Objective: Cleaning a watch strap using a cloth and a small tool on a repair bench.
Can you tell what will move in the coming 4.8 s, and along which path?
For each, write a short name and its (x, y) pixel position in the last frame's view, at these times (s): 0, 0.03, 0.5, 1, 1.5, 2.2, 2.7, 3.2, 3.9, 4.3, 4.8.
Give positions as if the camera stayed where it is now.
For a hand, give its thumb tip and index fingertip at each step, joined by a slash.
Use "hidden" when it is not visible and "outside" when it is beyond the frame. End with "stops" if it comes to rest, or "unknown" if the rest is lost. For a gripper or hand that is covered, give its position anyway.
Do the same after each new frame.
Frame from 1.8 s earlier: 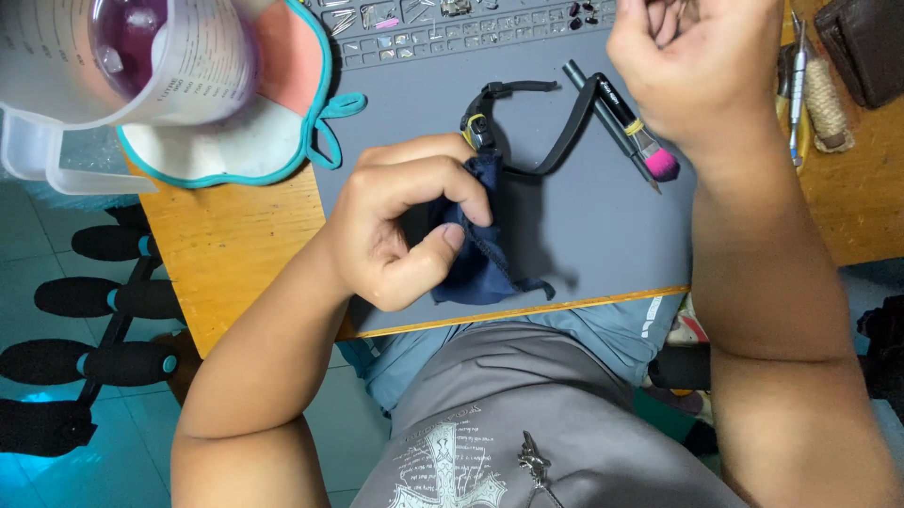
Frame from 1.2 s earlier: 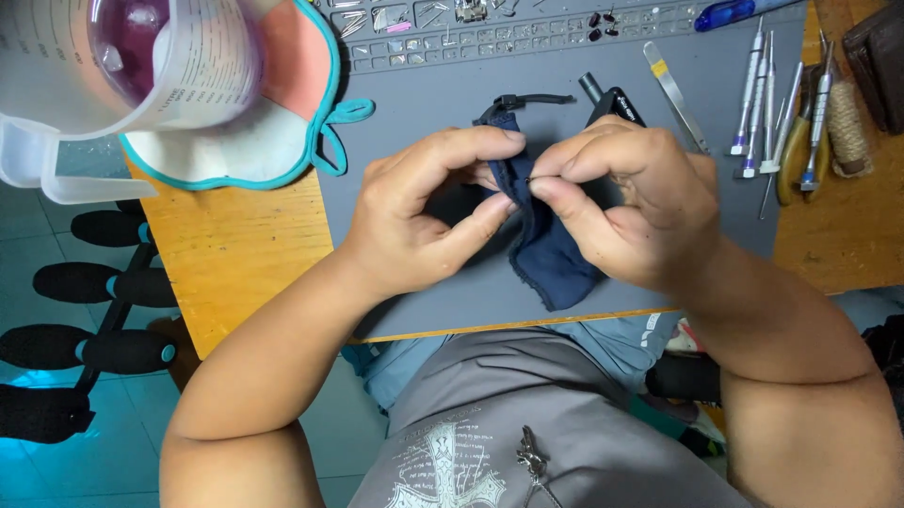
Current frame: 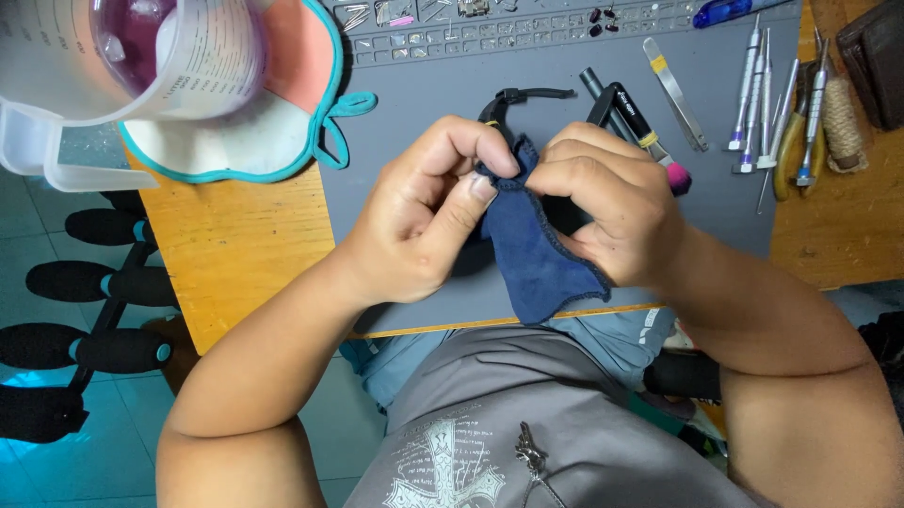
navy blue cloth: (530, 247) (530, 247) (519, 248) (534, 184) (544, 158) (534, 153) (530, 155) (522, 171) (519, 165) (520, 166) (513, 140)
left hand: (486, 176)/(502, 166) (485, 176)/(503, 165) (483, 185)/(499, 155) (510, 188)/(510, 137) (510, 186)/(501, 120) (522, 182)/(476, 134) (514, 196)/(493, 211) (512, 196)/(502, 200) (516, 206)/(508, 202) (523, 199)/(505, 214) (513, 189)/(497, 199)
right hand: (517, 207)/(527, 184) (516, 204)/(527, 184) (557, 233)/(551, 174) (529, 210)/(555, 187) (541, 209)/(566, 190) (558, 174)/(549, 173) (543, 207)/(537, 198) (548, 188)/(540, 184) (543, 188)/(543, 213) (549, 178)/(547, 209) (543, 182)/(532, 187)

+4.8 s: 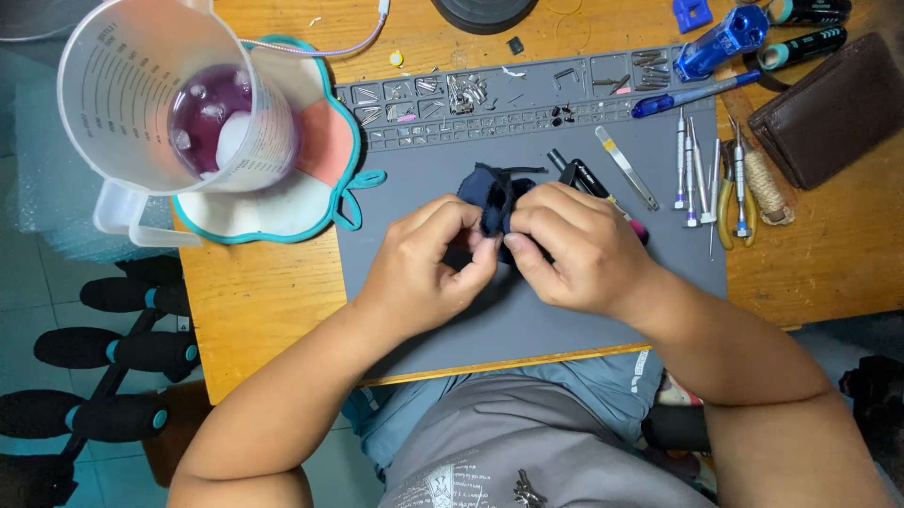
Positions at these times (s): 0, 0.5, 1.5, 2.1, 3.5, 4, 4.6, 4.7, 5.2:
navy blue cloth: (492, 198) (488, 198) (494, 211) (500, 234) (493, 208) (485, 216) (488, 221) (487, 219) (495, 232)
left hand: (493, 234)/(481, 242) (496, 240)/(481, 240) (492, 238)/(497, 246) (486, 213)/(491, 220) (488, 233)/(482, 232) (474, 242)/(449, 244) (486, 240)/(473, 249) (487, 237)/(471, 246) (496, 235)/(476, 250)
right hand: (515, 227)/(508, 232) (519, 244)/(508, 233) (517, 219)/(506, 195) (527, 227)/(528, 229) (533, 258)/(513, 248) (509, 284)/(521, 232) (518, 236)/(518, 229) (508, 237)/(515, 227) (517, 236)/(526, 229)

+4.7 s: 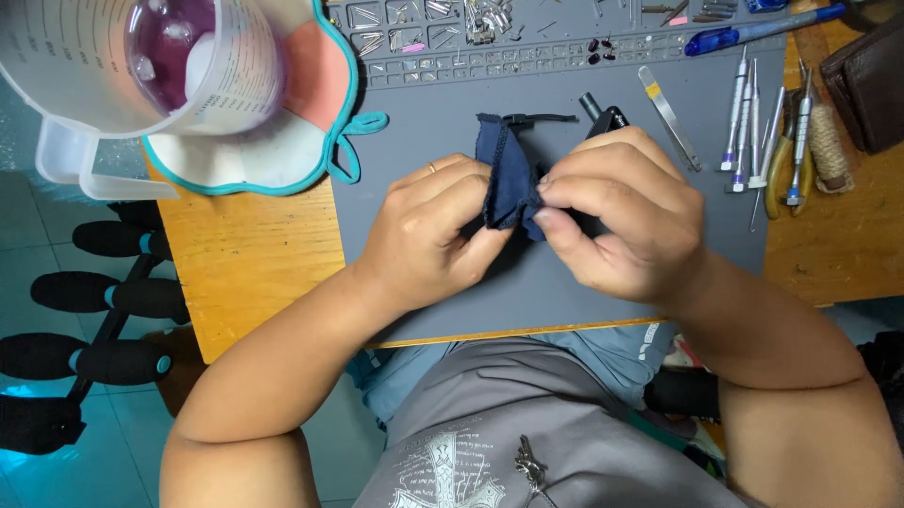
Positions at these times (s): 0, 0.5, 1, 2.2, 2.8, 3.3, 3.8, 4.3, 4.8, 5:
navy blue cloth: (508, 178) (515, 195) (546, 244) (550, 250) (538, 250) (535, 246) (374, 151) stops
black and yellow wristwatch: (525, 121) (525, 121) (525, 121) (525, 121) (525, 121) (525, 121) (525, 121) (525, 121) (547, 199) (526, 207)
small metal buckle tongue: hidden hidden hidden hidden hidden hidden (506, 206) (617, 133) (608, 129) (570, 145)
left hand: (511, 204)/(492, 213) (525, 203)/(499, 219) (497, 219)/(504, 225) (522, 218)/(538, 211) (528, 216)/(529, 203) (518, 212)/(519, 210) (484, 218)/(482, 208) (573, 164)/(574, 142) (559, 150)/(544, 148) (542, 172)/(525, 146)
right hand: (539, 206)/(547, 193) (550, 205)/(560, 197) (611, 197)/(597, 193) (581, 207)/(577, 204) (558, 214)/(559, 204) (552, 212)/(559, 196) (530, 240)/(525, 188) (629, 139)/(638, 135) (597, 130)/(621, 106) (575, 137)/(580, 132)

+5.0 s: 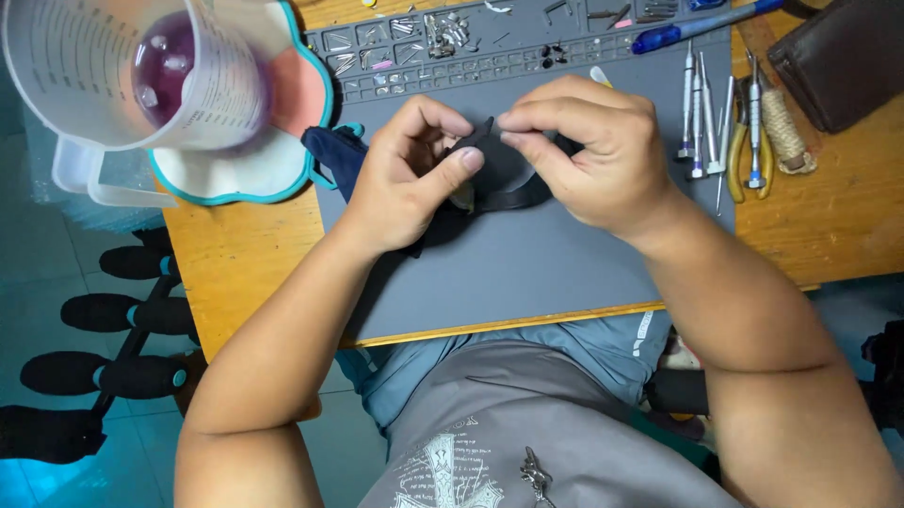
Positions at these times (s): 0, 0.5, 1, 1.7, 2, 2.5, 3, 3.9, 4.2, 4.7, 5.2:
black and yellow wristwatch: (466, 190) (481, 198) (477, 191) (453, 208) (461, 210) (460, 212) (466, 208) (471, 206) (463, 199) (466, 205) (469, 206)
metal tweezers with yellow tape: (602, 78) (602, 78) (602, 78) (602, 78) (602, 78) (618, 67) outside (553, 61) (529, 80) (533, 103) (566, 117)
small metal buckle tongue: (500, 131) (496, 141) (485, 154) (481, 164) (479, 168) (470, 158) (469, 153) (456, 140) (439, 122) (446, 127) (454, 129)
left hand: (478, 157)/(463, 136) (453, 147)/(470, 166) (467, 160)/(469, 173) (483, 175)/(485, 171) (469, 173)/(467, 180) (463, 164)/(459, 173) (461, 160)/(458, 172) (447, 147)/(449, 165) (429, 130)/(437, 148) (435, 132)/(442, 148) (441, 136)/(452, 146)
right hand: (504, 124)/(505, 119) (496, 147)/(510, 102) (487, 149)/(493, 125) (504, 152)/(492, 144) (517, 141)/(513, 100) (620, 86)/(625, 65) (599, 3)/(607, 11) outside/(628, 24) (515, 101)/(517, 94) (525, 115)/(521, 104) (524, 136)/(528, 144)

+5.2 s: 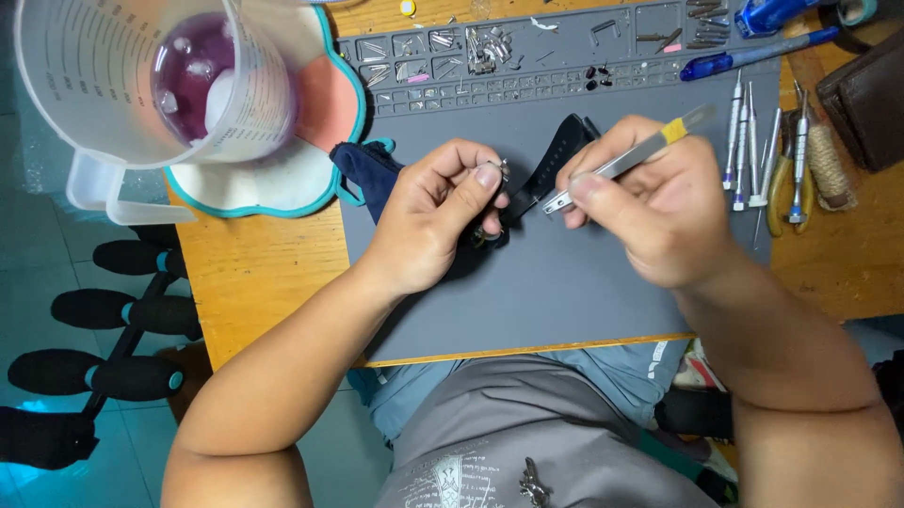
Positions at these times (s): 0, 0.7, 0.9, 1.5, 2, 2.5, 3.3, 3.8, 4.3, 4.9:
navy blue cloth: (371, 175) (371, 175) (371, 175) (371, 175) (371, 175) (371, 175) (371, 175) (371, 175) (371, 175) (434, 225)
black and yellow wristwatch: (492, 226) (493, 232) (492, 234) (501, 213) (492, 216) (489, 209) (504, 220) (498, 198) (476, 200) (476, 200)
metal tweezers with yellow tape: (626, 159) (601, 157) (600, 159) (602, 159) (603, 160) (667, 134) (657, 101) (634, 128) stops
small metal buckle tongue: (504, 165) (513, 179) (513, 179) (518, 182) (523, 186) (513, 188) (519, 215) (520, 197) (516, 186) (516, 186)
left hand: (491, 173)/(499, 181) (501, 185)/(510, 195) (502, 186)/(509, 195) (504, 188)/(530, 182) (545, 242)/(531, 174) (531, 216)/(520, 174) (525, 233)/(528, 197) (526, 221)/(529, 163) (424, 158)/(390, 172) (371, 205)/(397, 168)
right hand: (579, 177)/(582, 185) (556, 179)/(553, 184) (555, 180)/(552, 185) (558, 177)/(561, 184) (559, 175)/(556, 181) (614, 145)/(615, 145) (658, 117)/(669, 109) (652, 46)/(653, 46) (606, 42)/(608, 38) (657, 51)/(657, 59)

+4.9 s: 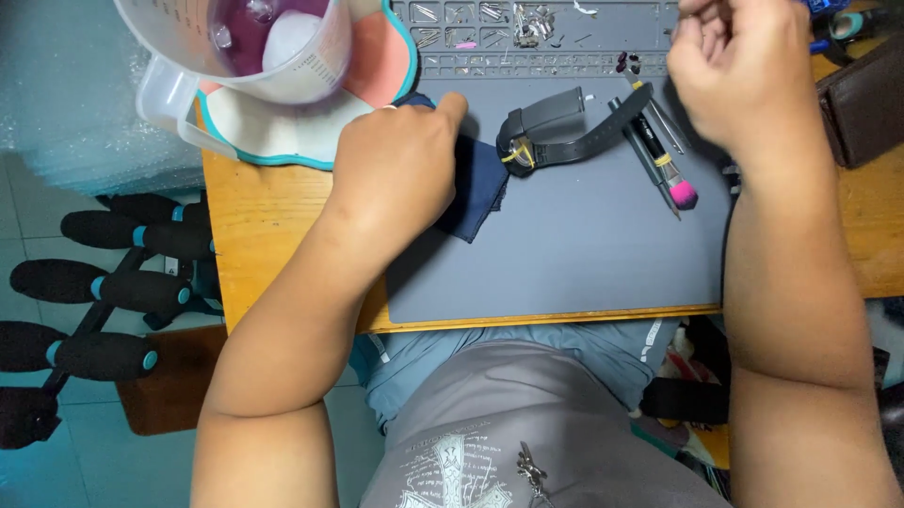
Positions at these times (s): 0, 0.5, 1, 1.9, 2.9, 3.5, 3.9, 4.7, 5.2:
navy blue cloth: (473, 183) (493, 195) (537, 115) (565, 149) (442, 108) (492, 105) (560, 112) (573, 147) (566, 152)
black and yellow wristwatch: (520, 152) (540, 140) (620, 111) (588, 124) (588, 124) (588, 124) hidden hidden hidden
left hand: (416, 158)/(445, 124) (468, 162)/(506, 115) (502, 99)/(522, 89) (557, 167)/(560, 104) (385, 35)/(439, 19) (478, 86)/(484, 62) (545, 143)/(525, 48) (546, 156)/(557, 114) (534, 150)/(521, 108)
right hand: (690, 34)/(691, 40) (587, 118)/(597, 132) (670, 75)/(683, 94) (623, 131)/(587, 144) (473, 243)/(465, 238) (582, 229)/(586, 239) (565, 161)/(594, 108) (561, 156)/(590, 113) (555, 148)/(568, 140)

